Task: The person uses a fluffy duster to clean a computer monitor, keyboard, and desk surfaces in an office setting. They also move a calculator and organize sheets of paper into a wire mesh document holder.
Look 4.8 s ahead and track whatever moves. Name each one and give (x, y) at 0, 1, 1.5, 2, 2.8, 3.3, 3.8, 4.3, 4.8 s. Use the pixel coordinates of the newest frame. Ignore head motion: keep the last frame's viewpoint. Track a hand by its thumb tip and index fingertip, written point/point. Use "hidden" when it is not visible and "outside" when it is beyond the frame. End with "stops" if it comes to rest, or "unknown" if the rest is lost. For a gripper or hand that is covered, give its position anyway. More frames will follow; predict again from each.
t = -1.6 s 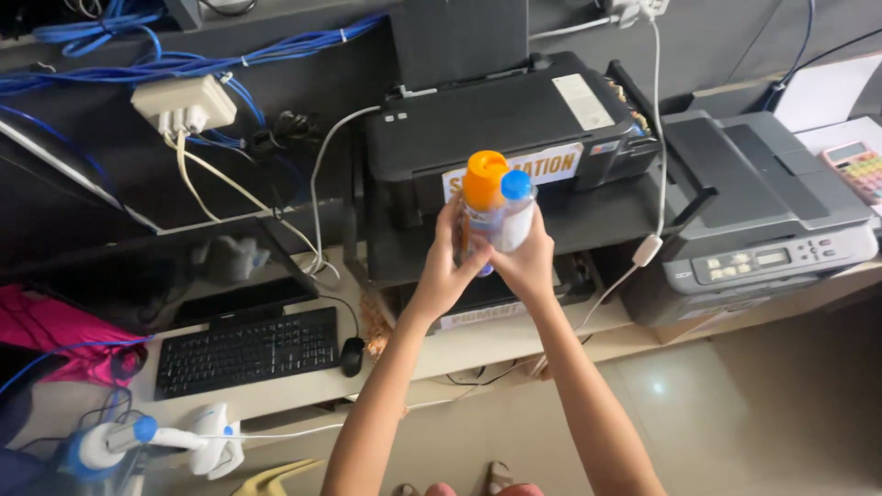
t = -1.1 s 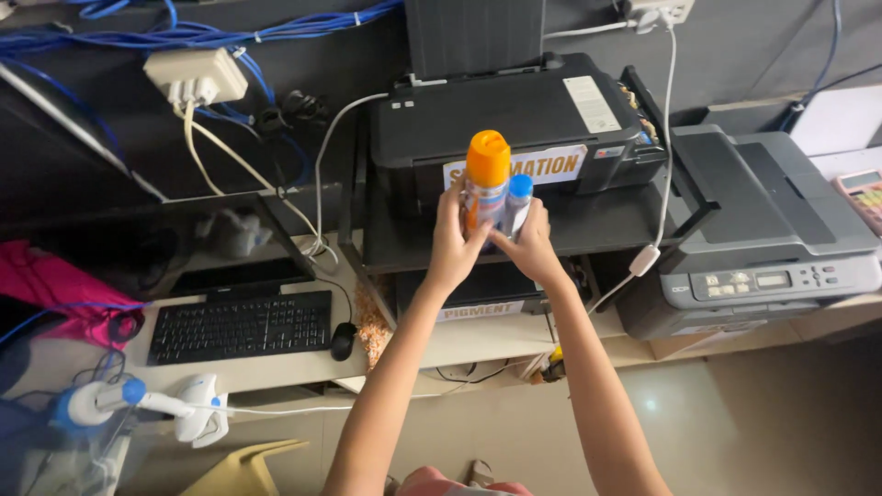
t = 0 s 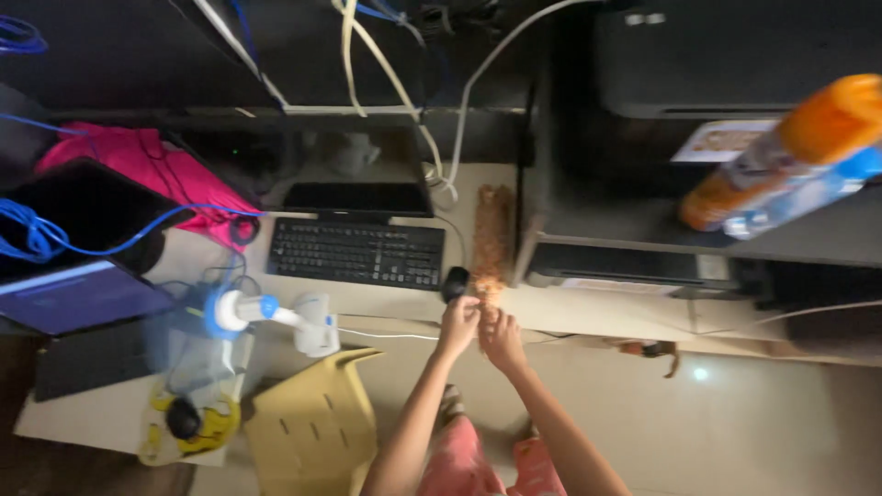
fluffy orange duster: (491, 255) (450, 229) (446, 206) (410, 173) stops
left hand: (479, 308)/(475, 299) (465, 318)/(465, 289) (470, 323)/(468, 287) (484, 240)/(490, 234) (510, 220)/(513, 222) (505, 212)/(509, 210) (509, 199)/(512, 192) (529, 206)/(532, 196) (486, 225)/(488, 221)
right hand: (481, 330)/(493, 309) (478, 313)/(486, 290) (476, 293)/(494, 271) (471, 280)/(480, 257) (495, 228)/(504, 217) (506, 200)/(503, 203) (504, 206)/(517, 200) (510, 199)/(515, 193) (496, 230)/(508, 220)

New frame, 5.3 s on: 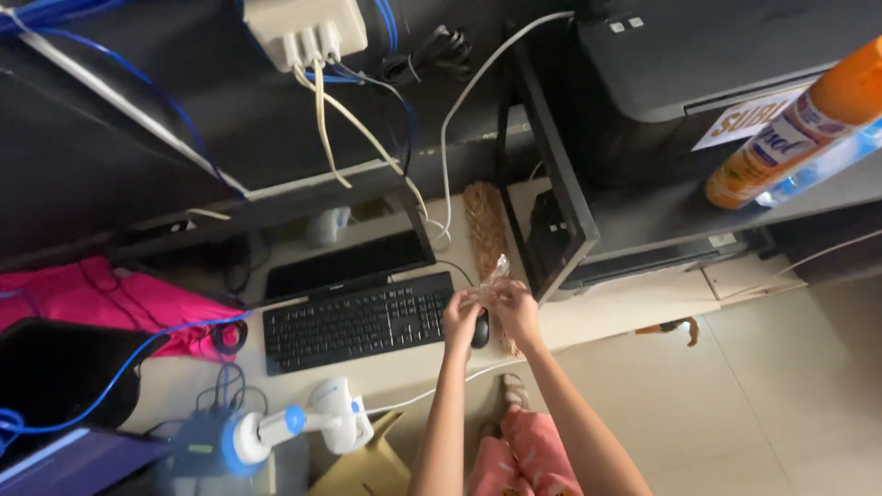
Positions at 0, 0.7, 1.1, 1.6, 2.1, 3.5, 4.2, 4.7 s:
fluffy orange duster: (489, 255) (489, 255) (489, 255) (480, 268) (496, 276) (487, 279) (494, 283) (450, 282)
black wired desktop mouse: (480, 329) (480, 329) (480, 329) (480, 329) hidden hidden (471, 345) (440, 352)
small clear plastic wrapper: (492, 280) (489, 360) hidden hidden hidden hidden hidden hidden
left hand: (481, 300)/(478, 292) (505, 373)/(493, 352) (496, 369)/(493, 355) (486, 347)/(485, 343) (489, 327)/(476, 313) (498, 337)/(486, 322) (491, 370)/(477, 332) (444, 353)/(430, 339)
right hand: (495, 298)/(496, 287) (508, 344)/(504, 337) (497, 348)/(500, 330) (487, 341)/(498, 306) (473, 336)/(472, 328) (492, 344)/(502, 335) (505, 348)/(511, 336) (485, 332)/(479, 307)

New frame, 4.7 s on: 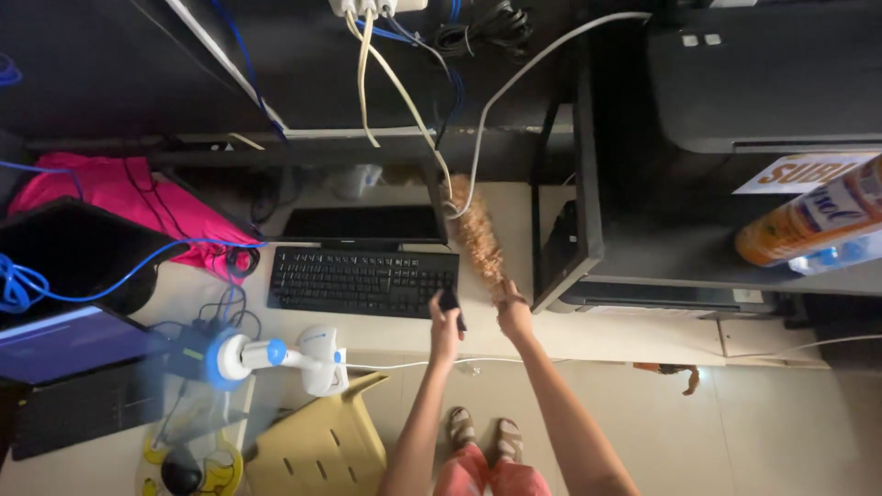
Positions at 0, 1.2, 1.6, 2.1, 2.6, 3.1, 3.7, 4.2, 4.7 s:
fluffy orange duster: (477, 241) (493, 355) (492, 364) (506, 329) (479, 285) (438, 267) (368, 273) (372, 256) (398, 260)
black wired desktop mouse: (451, 307) (484, 282) (483, 295) (513, 293) stops
left hand: (455, 309)/(444, 292) (495, 293)/(471, 266) (487, 302)/(464, 275) (462, 306)/(458, 301) (446, 304)/(462, 303) (429, 316)/(439, 312) (428, 329)/(435, 322) stops
right hand: (500, 298)/(499, 273) (523, 411)/(526, 409) (524, 415)/(544, 417) (551, 383)/(547, 354) (517, 347)/(513, 331) (498, 299)/(491, 290) (436, 287)/(418, 279) (436, 279)/(419, 267) (459, 287)/(449, 279)

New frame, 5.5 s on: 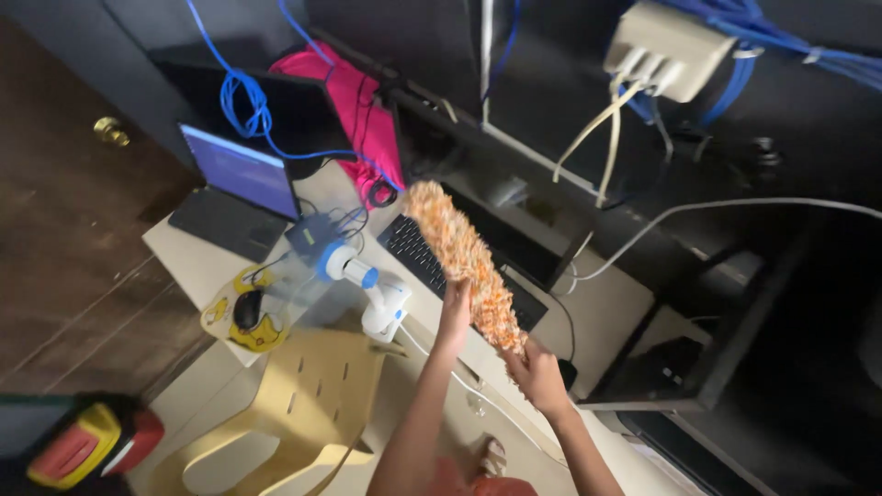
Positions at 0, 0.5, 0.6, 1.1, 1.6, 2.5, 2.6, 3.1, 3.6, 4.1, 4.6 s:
fluffy orange duster: (466, 266) (508, 183) (488, 161) (481, 186) (515, 176) (583, 215) (599, 224) (604, 221) (594, 278) (545, 326) (537, 318)
left hand: (466, 281)/(462, 267) (486, 247)/(489, 228) (477, 246)/(478, 227) (470, 239)/(477, 225) (512, 253)/(518, 246) (520, 224)/(529, 224) (518, 223)/(528, 223) (537, 215)/(541, 204) (559, 206)/(569, 173) (505, 245)/(511, 236) (465, 281)/(470, 275)
right hand: (503, 352)/(508, 349) (505, 260)/(519, 246) (487, 235)/(496, 220) (523, 223)/(506, 199) (550, 252)/(554, 226) (576, 298)/(583, 287) (570, 298)/(585, 280) (567, 310)/(579, 301) (557, 348)/(561, 343) (554, 379)/(560, 381) (551, 369)/(561, 362)

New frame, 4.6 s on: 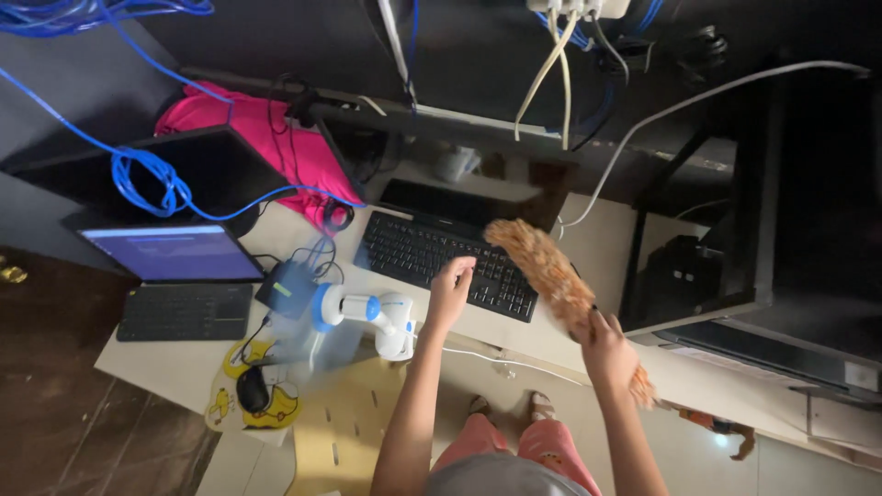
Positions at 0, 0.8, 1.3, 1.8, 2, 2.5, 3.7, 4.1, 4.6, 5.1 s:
fluffy orange duster: (551, 280) (517, 318) (560, 330) (561, 321) (560, 325) (563, 323) (485, 285) (500, 296) (524, 359) (480, 284)
black full-size keyboard: (449, 266) (449, 266) (479, 253) (476, 253) (475, 250) (487, 225) (484, 212) (479, 225) (452, 249) (482, 245)
left hand: (469, 267)/(473, 260) (481, 301)/(483, 306) (495, 281)/(494, 291) (497, 283)/(496, 288) (497, 281)/(495, 284) (512, 272)/(499, 261) (523, 273)/(512, 264) (520, 278)/(503, 264) (494, 295)/(486, 283) (475, 269)/(467, 254)
right hand: (580, 324)/(588, 315) (548, 384)/(550, 369) (561, 393)/(569, 379) (557, 378)/(568, 364) (555, 383)/(563, 373) (559, 381)/(566, 369) (517, 332)/(521, 310) (535, 339)/(521, 318) (579, 391)/(570, 372) (516, 329)/(516, 307)

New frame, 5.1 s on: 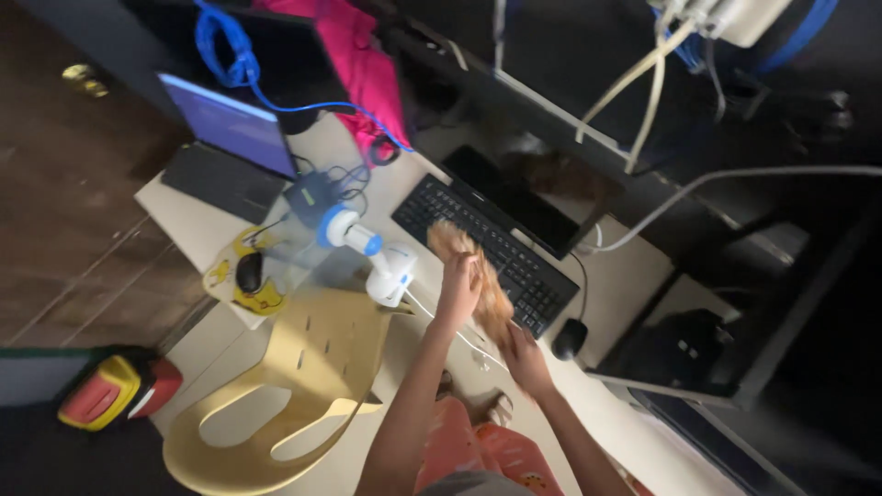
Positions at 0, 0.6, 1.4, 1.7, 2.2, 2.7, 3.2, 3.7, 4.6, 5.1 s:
fluffy orange duster: (480, 287) (486, 274) (551, 413) (599, 475) outside outside outside outside outside outside
left hand: (481, 274)/(477, 256) (467, 325)/(469, 317) (533, 427)/(575, 411) (578, 460)/(608, 467) outside outside outside outside outside outside
right hand: (503, 344)/(509, 321) (517, 332)/(514, 309) (563, 451)/(571, 421) outside outside outside outside outside outside outside

